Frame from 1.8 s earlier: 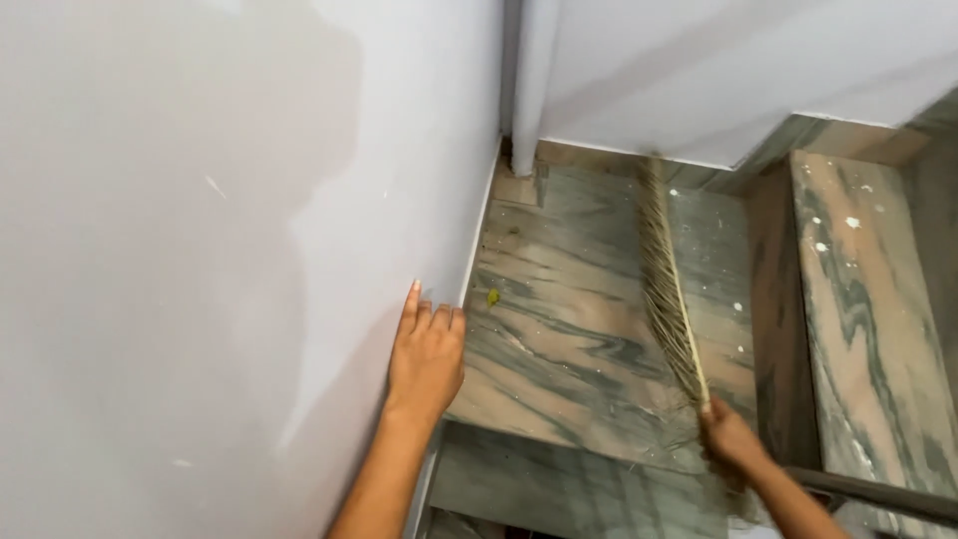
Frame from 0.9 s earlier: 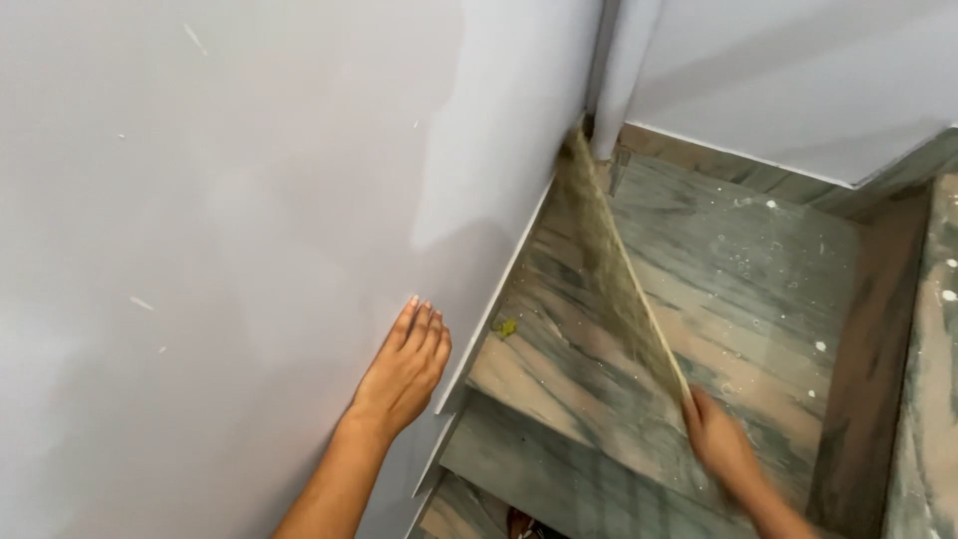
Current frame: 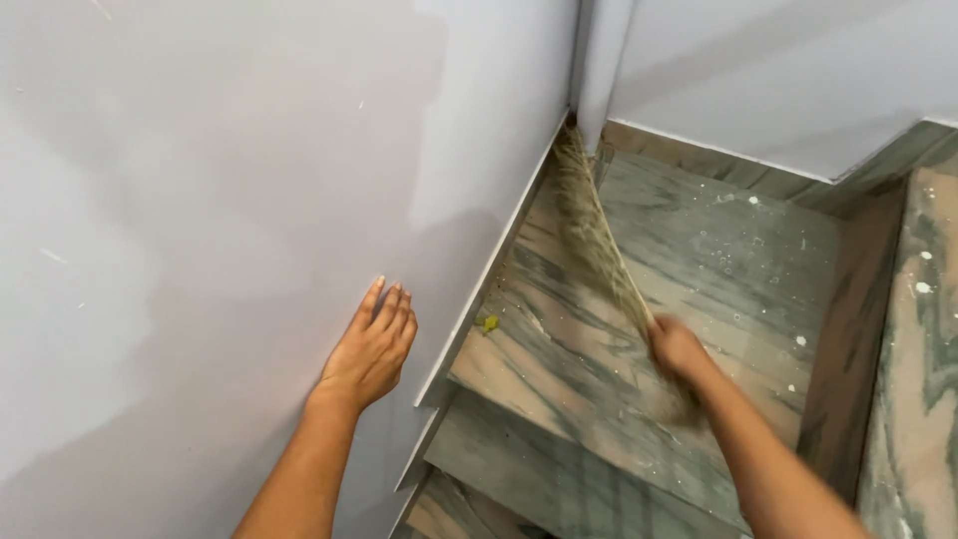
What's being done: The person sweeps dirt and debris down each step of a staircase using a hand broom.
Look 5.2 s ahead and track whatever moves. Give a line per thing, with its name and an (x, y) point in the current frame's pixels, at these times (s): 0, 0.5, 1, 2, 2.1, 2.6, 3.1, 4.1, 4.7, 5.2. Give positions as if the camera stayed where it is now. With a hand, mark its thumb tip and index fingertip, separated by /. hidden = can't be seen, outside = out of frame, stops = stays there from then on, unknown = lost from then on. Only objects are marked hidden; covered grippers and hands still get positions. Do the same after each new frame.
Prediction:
straw hand broom: (611, 269) (560, 387) (586, 308) (534, 315) (540, 314) (647, 363) (553, 474) (588, 399) outside (517, 500)
left hand: (397, 342)/(405, 307) (395, 332)/(405, 296) (395, 340)/(410, 303) (411, 313)/(423, 278) (421, 295)/(432, 261) (410, 365)/(420, 325) (383, 420)/(397, 379) (383, 423)/(394, 386) (379, 426)/(391, 389) (373, 434)/(387, 412)
right hand: (649, 328)/(645, 335) (638, 492)/(632, 478) (637, 381)/(647, 382) (556, 379)/(553, 397) (556, 387)/(554, 407) (662, 430)/(657, 441) outside (628, 492)/(627, 479) outside outside

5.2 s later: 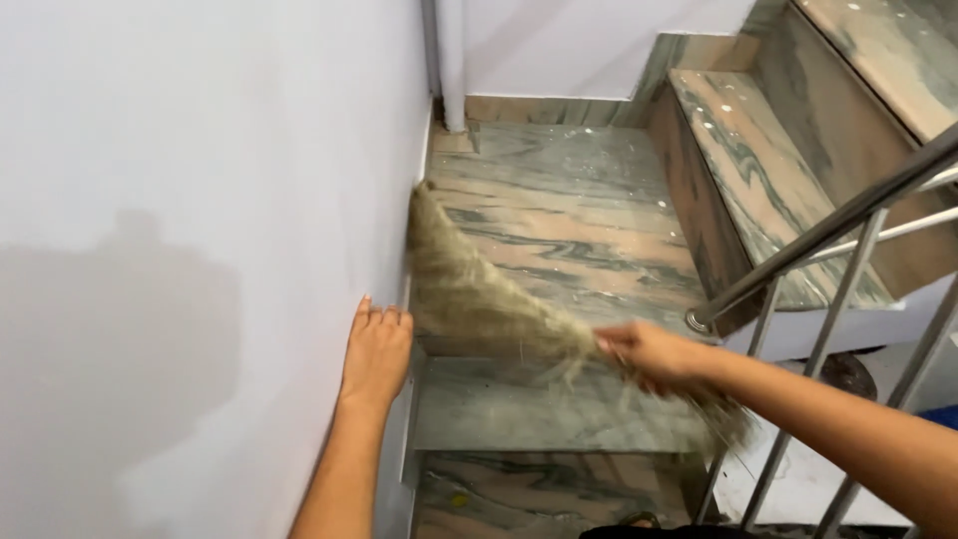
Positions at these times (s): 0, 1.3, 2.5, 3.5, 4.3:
straw hand broom: (524, 317) (690, 347) (551, 386) (657, 228) (526, 305)
left hand: (397, 332)/(400, 314) (366, 342)/(374, 333) (368, 369)/(376, 348) (358, 388)/(361, 338) (360, 386)/(358, 336)
right hand: (607, 345)/(600, 327) (785, 428)/(788, 420) (609, 485)/(608, 469) (658, 285)/(654, 280) (609, 344)/(599, 343)

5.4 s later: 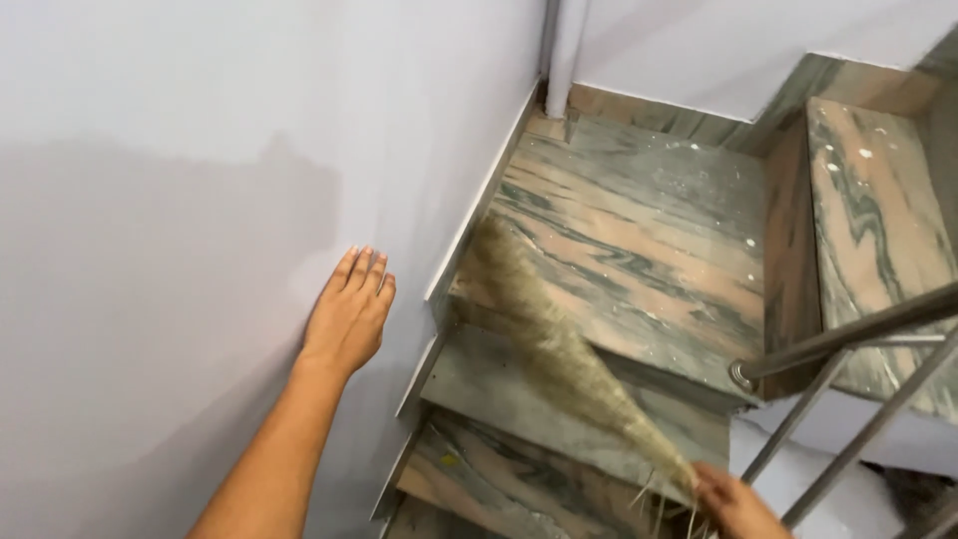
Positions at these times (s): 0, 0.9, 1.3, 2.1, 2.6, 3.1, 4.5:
straw hand broom: (588, 385) (622, 397) (516, 457) (518, 443) (654, 370) hidden (714, 243)
left hand: (373, 304)/(386, 272) (286, 444)/(302, 397) (271, 488)/(289, 431) (304, 408)/(315, 358) (323, 370)/(337, 315) (326, 362)/(343, 309) (335, 361)/(358, 309)
right hand: (684, 474)/(682, 462) (703, 521)/(701, 514) outside/(591, 534) outside (645, 417)/(638, 443) unknown

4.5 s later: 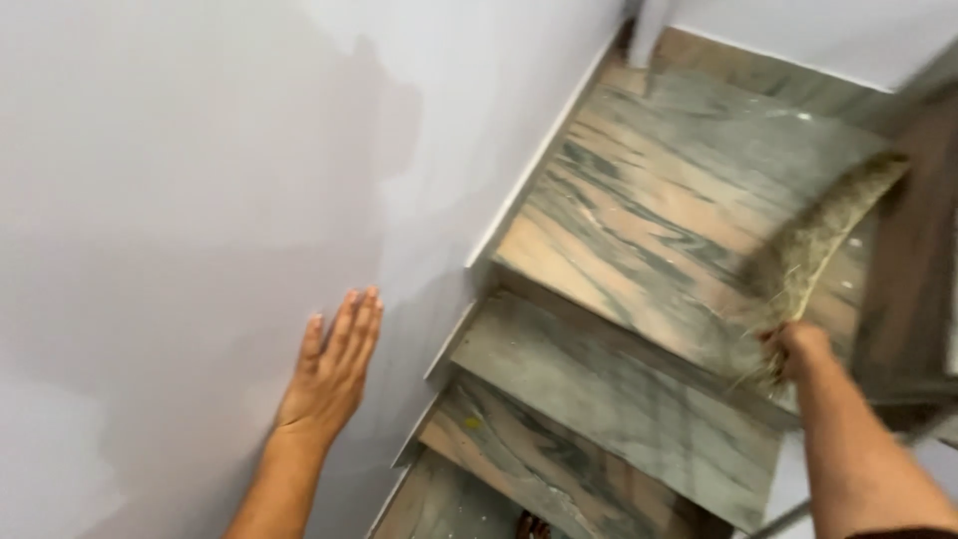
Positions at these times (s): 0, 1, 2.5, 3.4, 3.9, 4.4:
straw hand broom: (811, 258) (577, 470) outside outside outside outside
left hand: (348, 355)/(376, 303) (361, 366)/(376, 314) outside/(251, 533) outside outside outside
right hand: (773, 332)/(764, 329) outside/(663, 529) outside outside outside outside

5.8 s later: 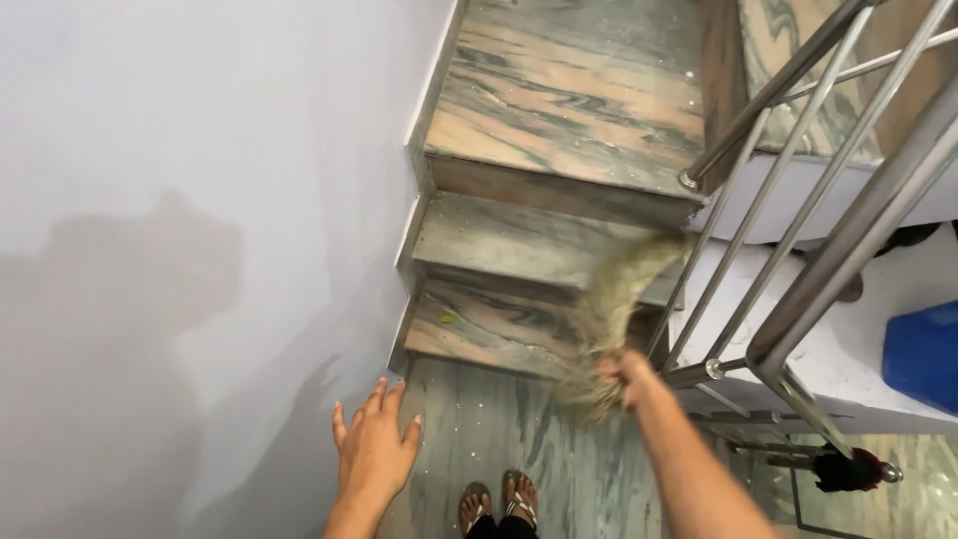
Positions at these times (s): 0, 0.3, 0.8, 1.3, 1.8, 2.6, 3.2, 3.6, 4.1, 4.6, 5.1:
straw hand broom: (611, 314) (519, 360) (566, 371) (575, 347) (518, 339) (540, 271) (536, 282) (528, 249) (508, 271) (495, 263) (497, 273)
left hand: (416, 422)/(398, 379) (429, 414)/(412, 371) (426, 411)/(410, 367) (391, 374)/(385, 333) (305, 301)/(312, 269) (247, 285)/(258, 240) (254, 265)/(263, 224) (251, 260)/(263, 218) (257, 256)/(267, 217) stops
right hand: (604, 355)/(604, 360) (560, 421)/(547, 429) (578, 426)/(574, 442) (622, 432)/(625, 444) (599, 404)/(607, 410) (616, 329)/(623, 332) (594, 337)/(601, 345) (598, 301)/(608, 310) (586, 309)/(597, 316) (568, 286)/(571, 296) (579, 296)/(583, 301)

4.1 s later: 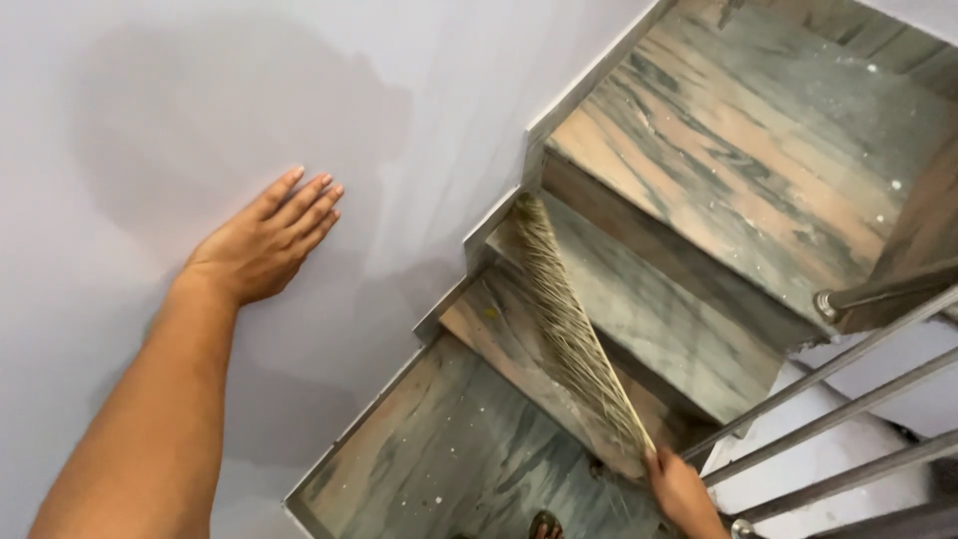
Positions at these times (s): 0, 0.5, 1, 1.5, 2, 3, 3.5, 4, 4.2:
straw hand broom: (579, 344) (569, 333) (566, 342) (562, 347) (557, 343) (584, 376) (526, 351) (576, 330) (517, 366)
right hand: (644, 442)/(652, 453) (637, 411)/(635, 418) (644, 427)/(645, 429) (635, 425)/(633, 426) (605, 424)/(610, 421) (671, 469)/(668, 471) (588, 424)/(580, 436) (612, 392)/(612, 405) (584, 445)/(581, 459)

